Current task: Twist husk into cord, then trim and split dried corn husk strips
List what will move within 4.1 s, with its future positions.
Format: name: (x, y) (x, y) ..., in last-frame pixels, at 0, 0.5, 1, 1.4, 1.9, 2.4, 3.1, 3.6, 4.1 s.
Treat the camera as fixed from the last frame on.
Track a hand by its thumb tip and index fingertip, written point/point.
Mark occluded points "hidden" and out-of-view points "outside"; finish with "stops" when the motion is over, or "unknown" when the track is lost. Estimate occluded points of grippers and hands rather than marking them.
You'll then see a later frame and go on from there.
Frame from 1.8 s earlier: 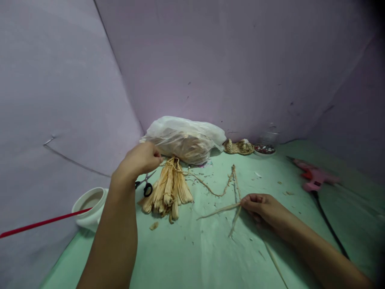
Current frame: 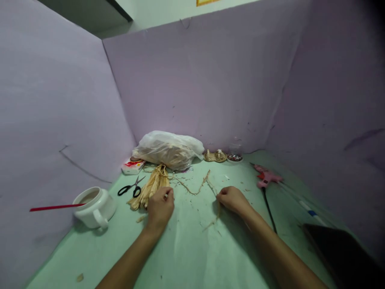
bundle of dried corn husks: (152, 186) (152, 186) (152, 186) (152, 186) (152, 186) (152, 186) (152, 186) (148, 197) (170, 196)
twisted husk cord: (206, 178) (203, 179) (206, 177) (218, 175) (217, 174) (214, 173) (218, 175) stops
left hand: (170, 190)/(172, 191) (167, 174)/(168, 171) (182, 157)/(181, 160) (206, 167)/(207, 162) unknown
right hand: (220, 198)/(220, 201) (220, 194)/(219, 197) (223, 188)/(220, 192) (227, 186)/(223, 190) (226, 188)/(224, 189) (226, 187)/(226, 190) (184, 177)/(168, 168) (159, 194)/(149, 193) (177, 212)/(174, 212)

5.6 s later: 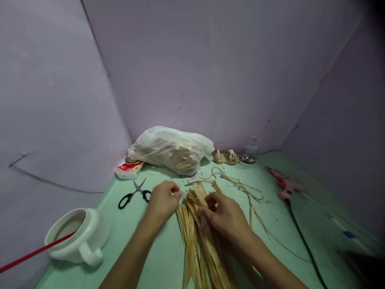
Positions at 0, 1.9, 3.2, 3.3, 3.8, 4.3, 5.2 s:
black-handled scissors: (137, 192) (137, 192) (210, 208) (223, 216) (195, 203) (180, 192) (190, 196)
bundle of dried corn husks: (203, 241) (210, 260) (219, 268) (219, 268) (219, 268) (209, 245) (213, 249)
right hand: (203, 206)/(207, 204) (211, 207)/(212, 210) (214, 195)/(208, 195) (212, 200)/(206, 199) (221, 189)/(211, 190) (210, 195)/(209, 197) (205, 201)/(205, 204)

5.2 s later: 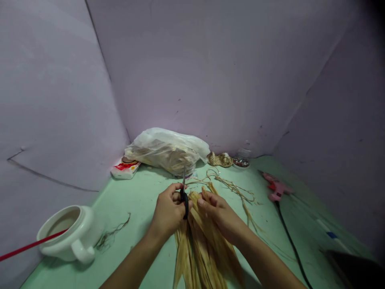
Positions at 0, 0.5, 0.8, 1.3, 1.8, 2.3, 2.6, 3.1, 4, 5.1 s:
black-handled scissors: (184, 195) (166, 186) (165, 181) (178, 208) (186, 210) (185, 211) (185, 212) (183, 214) (179, 220) (181, 219)
bundle of dried corn husks: (203, 245) (198, 246) (204, 236) (215, 241) (215, 243) (215, 242) (217, 244) (215, 246) (219, 247) (218, 250)
left hand: (197, 203)/(188, 189) (178, 185)/(173, 181) (174, 186)/(169, 180) (181, 218)/(183, 218) (182, 219)/(190, 220) (186, 224)/(189, 223) (185, 225)/(192, 221) (186, 229)/(199, 218) (174, 240)/(188, 232) (179, 239)/(192, 229)
right hand: (198, 200)/(198, 203) (190, 212)/(190, 209) (192, 242)/(184, 235) (208, 187)/(211, 194) (201, 195)/(207, 204) (202, 196)/(208, 204) (204, 195)/(208, 206) (199, 198)/(200, 214) (196, 217)/(191, 233) (197, 217)/(197, 234)

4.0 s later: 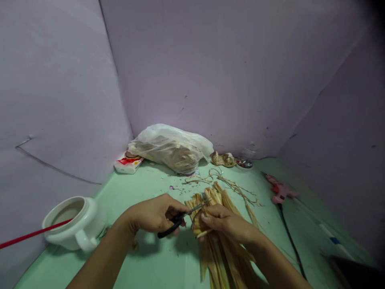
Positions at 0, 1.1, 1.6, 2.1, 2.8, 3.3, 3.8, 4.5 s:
black-handled scissors: (183, 216) (185, 215) (177, 204) (170, 184) (174, 185) (181, 190) stops
left hand: (178, 236)/(191, 228) (182, 235)/(195, 225) (179, 218)/(186, 204) (177, 192)/(176, 182) (181, 193)/(179, 182) (186, 202)/(185, 187) (190, 196)/(185, 183) (188, 196)/(183, 183)
right hand: (200, 215)/(194, 230) (201, 214)/(200, 231) (205, 211)/(204, 216) unknown

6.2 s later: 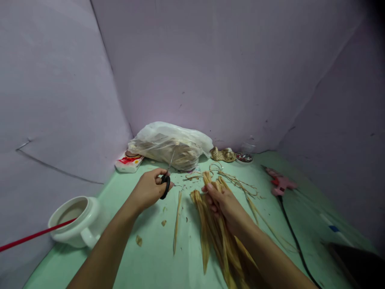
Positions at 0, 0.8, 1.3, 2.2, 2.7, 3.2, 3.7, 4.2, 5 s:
black-handled scissors: (167, 177) (188, 200) (190, 201) (191, 204) (191, 206) (171, 184) (187, 193) (189, 190) (189, 201)
bundle of dried corn husks: (223, 238) (226, 234) (227, 236) (228, 240) (228, 240) (228, 240) (228, 239) (228, 235) (231, 235)
left hand: (176, 184)/(172, 178) (186, 210)/(196, 205) (191, 214)/(197, 206) (196, 218)/(203, 209) (194, 220)/(198, 206) (179, 194)/(177, 186) (190, 205)/(192, 195) (199, 200)/(196, 189) (190, 212)/(201, 209)
right hand: (206, 183)/(204, 190) (207, 184)/(214, 197) (205, 188)/(216, 201) (205, 194)/(215, 205) (208, 192)/(215, 203) (209, 185)/(217, 190) (205, 187)/(206, 191) (211, 184)/(207, 189) (213, 190)/(210, 191)

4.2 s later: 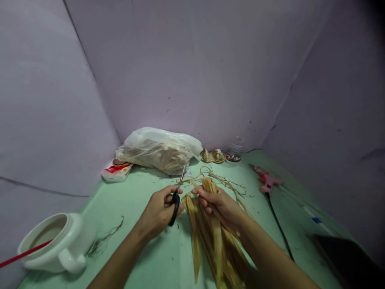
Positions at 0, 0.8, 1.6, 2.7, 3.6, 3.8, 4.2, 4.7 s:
black-handled scissors: (177, 197) (176, 209) (179, 211) (164, 191) (170, 191) (171, 192) (170, 192) (184, 208)
bundle of dried corn husks: (215, 241) (218, 241) (218, 242) (215, 236) (223, 240) (217, 246) (225, 237) (223, 237)
long wide husk strip: hidden hidden hidden hidden (199, 247) (201, 248) (186, 251) (194, 256)
left hand: (186, 206)/(184, 195) (177, 220)/(188, 216) (181, 223)/(192, 217) (169, 198)/(170, 189) (180, 199)/(175, 186) (183, 201)/(177, 185) (176, 202)/(177, 192) (189, 217)/(186, 216)
right hand: (197, 189)/(194, 194) (199, 195)/(197, 195) (198, 195)/(207, 204) (194, 219)/(197, 222) (203, 190)/(212, 193) (186, 206)/(193, 208) (203, 185)/(207, 192) (205, 185)/(215, 193)

